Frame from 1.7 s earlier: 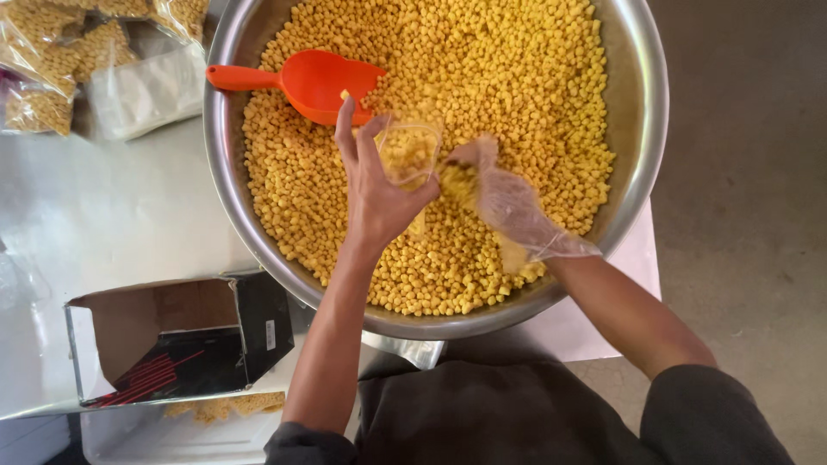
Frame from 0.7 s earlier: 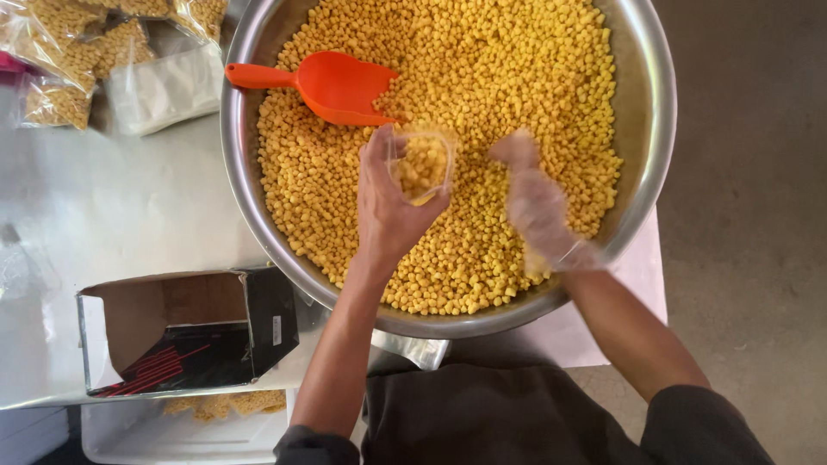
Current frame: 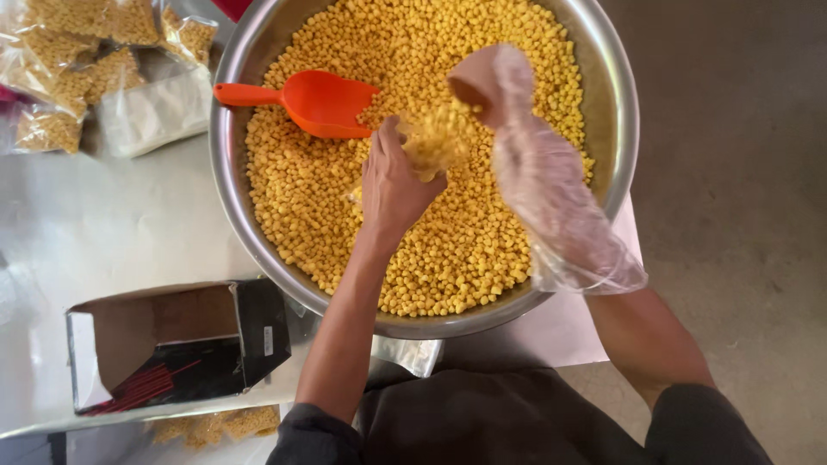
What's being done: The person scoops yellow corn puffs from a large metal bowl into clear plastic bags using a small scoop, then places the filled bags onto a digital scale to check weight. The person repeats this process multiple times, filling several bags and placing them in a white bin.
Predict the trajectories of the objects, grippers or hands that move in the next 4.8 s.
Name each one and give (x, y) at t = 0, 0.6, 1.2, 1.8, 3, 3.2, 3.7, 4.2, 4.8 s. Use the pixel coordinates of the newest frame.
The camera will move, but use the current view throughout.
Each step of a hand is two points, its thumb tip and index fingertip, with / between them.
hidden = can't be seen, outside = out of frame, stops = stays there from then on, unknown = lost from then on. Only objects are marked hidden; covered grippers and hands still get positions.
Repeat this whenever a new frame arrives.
small brown measuring scoop: (481, 78) hidden hidden (487, 152) stops
clear plastic bag: (430, 146) (375, 212) (356, 276) (378, 238) (40, 350) (107, 340) (152, 327) (130, 336) (130, 336)
left hand: (441, 178)/(393, 116) (439, 247)/(345, 182) (370, 243)/(384, 226) (404, 265)/(392, 207) (259, 456)/(255, 450) (246, 460)/(250, 456) outside (224, 463)/(243, 464) (225, 463)/(244, 463)
right hand: (505, 115)/(521, 122) (395, 249)/(387, 219) (367, 231)/(367, 202) (381, 263)/(382, 217) (70, 306)/(70, 298) (127, 311)/(129, 306) (161, 304)/(163, 294) (72, 317)/(87, 268) (122, 295)/(121, 258)

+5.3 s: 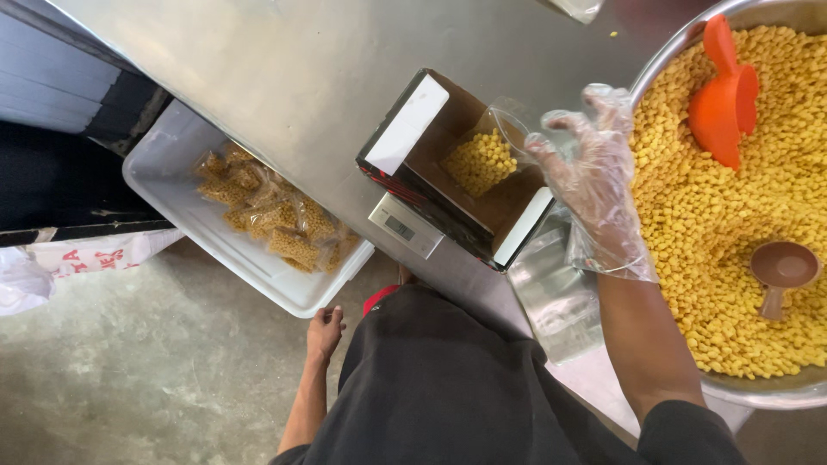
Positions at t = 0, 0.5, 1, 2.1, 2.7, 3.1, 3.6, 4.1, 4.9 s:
small brown measuring scoop: (783, 267) (783, 267) (783, 267) (824, 262) outside outside (823, 284) stops
clear plastic bag: (486, 155) (525, 172) (666, 311) (772, 301) (820, 290) (821, 291) outside outside outside
left hand: (344, 291)/(342, 296) (476, 280)/(439, 201) (663, 334)/(683, 248) (746, 325)/(778, 250) (788, 310)/(825, 234) (778, 313)/(824, 246) outside outside outside
right hand: (525, 144)/(548, 133) (530, 195)/(542, 193) outside outside outside outside outside outside outside

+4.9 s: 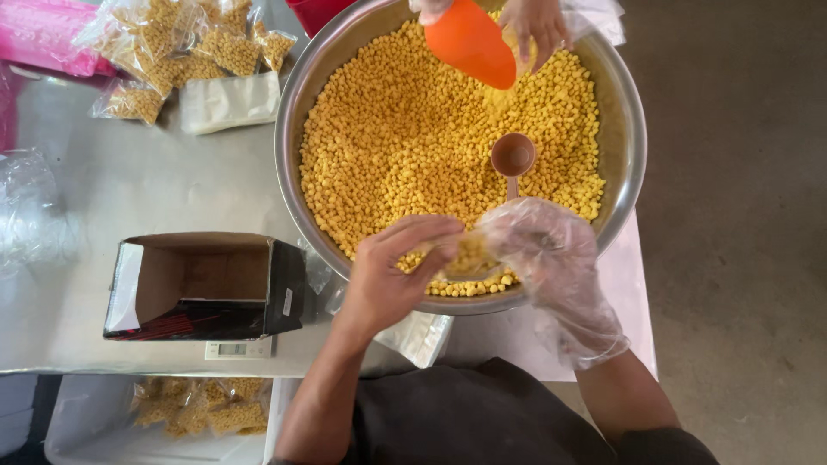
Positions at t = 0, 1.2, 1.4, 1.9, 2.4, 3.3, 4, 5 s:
clear plastic bag: (470, 256) (464, 312) (435, 330) (297, 435) hidden hidden hidden hidden
clear plastic bag: hidden hidden hidden hidden hidden (405, 335) (380, 348) (384, 348)
left hand: (447, 243)/(448, 234) (456, 315)/(430, 307) (430, 346)/(411, 337) outside/(268, 464) (381, 367)/(372, 354) (415, 326)/(405, 329) (416, 351)/(396, 359) (417, 383)/(416, 377)
right hand: (488, 245)/(490, 234) (503, 300)/(522, 303) (459, 319)/(461, 316) (315, 413)/(318, 407) (366, 404)/(377, 400) (468, 363)/(470, 362) (406, 339)/(409, 348) (415, 371)/(411, 346)

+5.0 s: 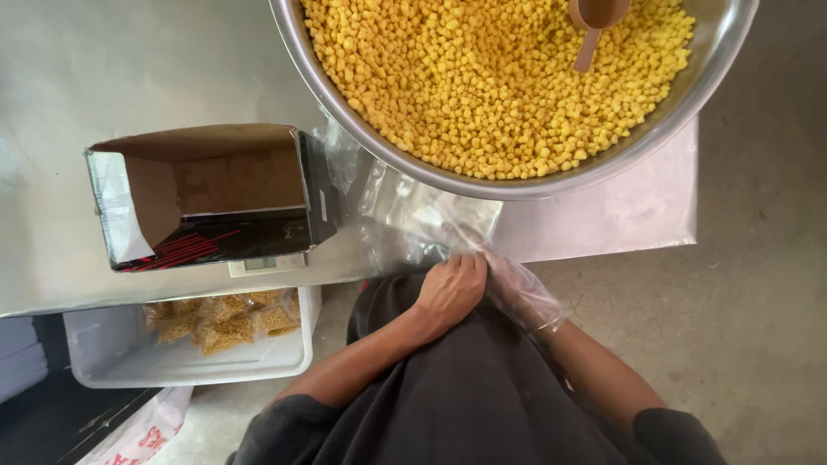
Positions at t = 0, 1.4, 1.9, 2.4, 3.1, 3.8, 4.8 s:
small brown measuring scoop: (598, 10) (598, 10) (598, 10) (598, 10) (598, 10) outside (579, 2)
clear plastic bag: (433, 243) (460, 265) (470, 275) (375, 296) (400, 285) (440, 246) (466, 54)
left hand: (472, 273)/(470, 267) (453, 275)/(487, 236) (457, 292)/(464, 234) (389, 319)/(350, 263) (416, 318)/(377, 249) (472, 285)/(411, 202) (486, 86)/(461, 1)
right hand: (472, 262)/(462, 237) (463, 280)/(453, 261) (503, 292)/(470, 274) (427, 223)/(444, 183) (427, 252)/(424, 234) outside (579, 25)/outside

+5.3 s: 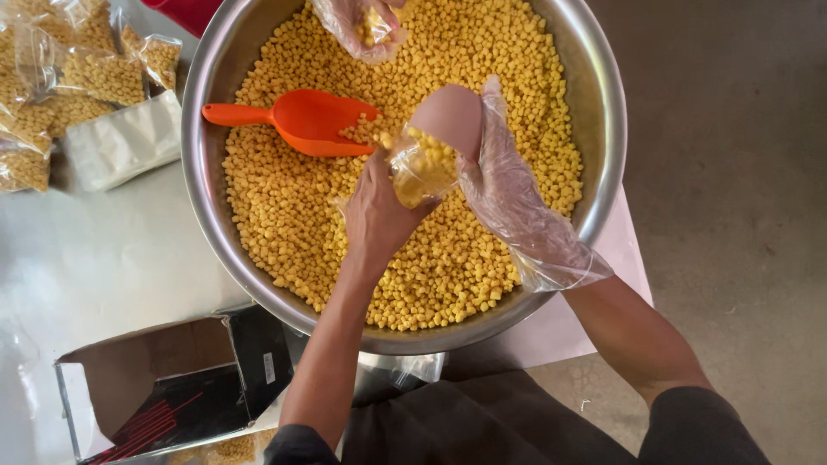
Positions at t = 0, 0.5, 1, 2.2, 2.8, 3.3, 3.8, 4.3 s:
small brown measuring scoop: (447, 124) (413, 186) (501, 102) (469, 152) (470, 111) (449, 170) (436, 138) (473, 122)
clear plastic bag: (413, 178) (361, 190) (389, 193) (367, 203) (371, 189) (362, 212) (389, 186) (372, 198)
left hand: (438, 204)/(380, 148) (389, 218)/(306, 152) (413, 214)/(371, 160) (388, 226)/(339, 174) (395, 216)/(330, 168) (386, 234)/(332, 180) (409, 212)/(355, 162) (407, 218)/(339, 173)
right hand: (458, 154)/(479, 91) (412, 169)/(416, 185) (486, 132)/(499, 95) (476, 195)/(474, 164) (480, 134)/(501, 100) (446, 205)/(437, 172) (439, 179)/(476, 115) (453, 169)/(506, 103)

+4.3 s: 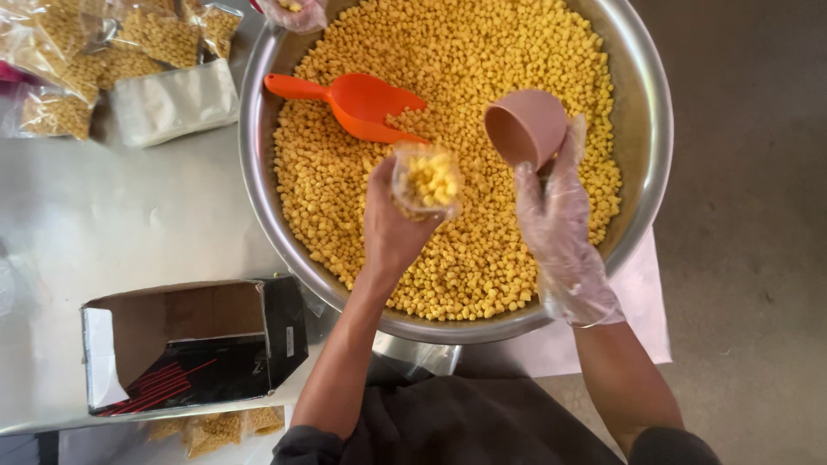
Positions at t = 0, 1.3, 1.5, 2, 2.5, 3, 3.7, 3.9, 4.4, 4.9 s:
small brown measuring scoop: (525, 128) (499, 153) stops
clear plastic bag: (425, 185) (456, 262) (453, 255) (473, 271) (250, 332) (167, 322) stops
left hand: (453, 210)/(395, 157) (459, 241)/(442, 227) (473, 263)/(454, 216) (463, 290)/(439, 243) (331, 432)/(332, 417) outside/(287, 464) (198, 455)/(249, 449) (201, 445)/(243, 442) (223, 428)/(246, 426) (229, 442)/(246, 440)
right hand: (513, 166)/(577, 109) (507, 192)/(502, 181) (492, 240)/(492, 205) (492, 262)/(485, 246) (285, 321)/(277, 318) (174, 315)/(175, 311) (188, 329)/(192, 306) (257, 322)/(256, 307) (228, 335)/(226, 314) (174, 295)/(177, 265)

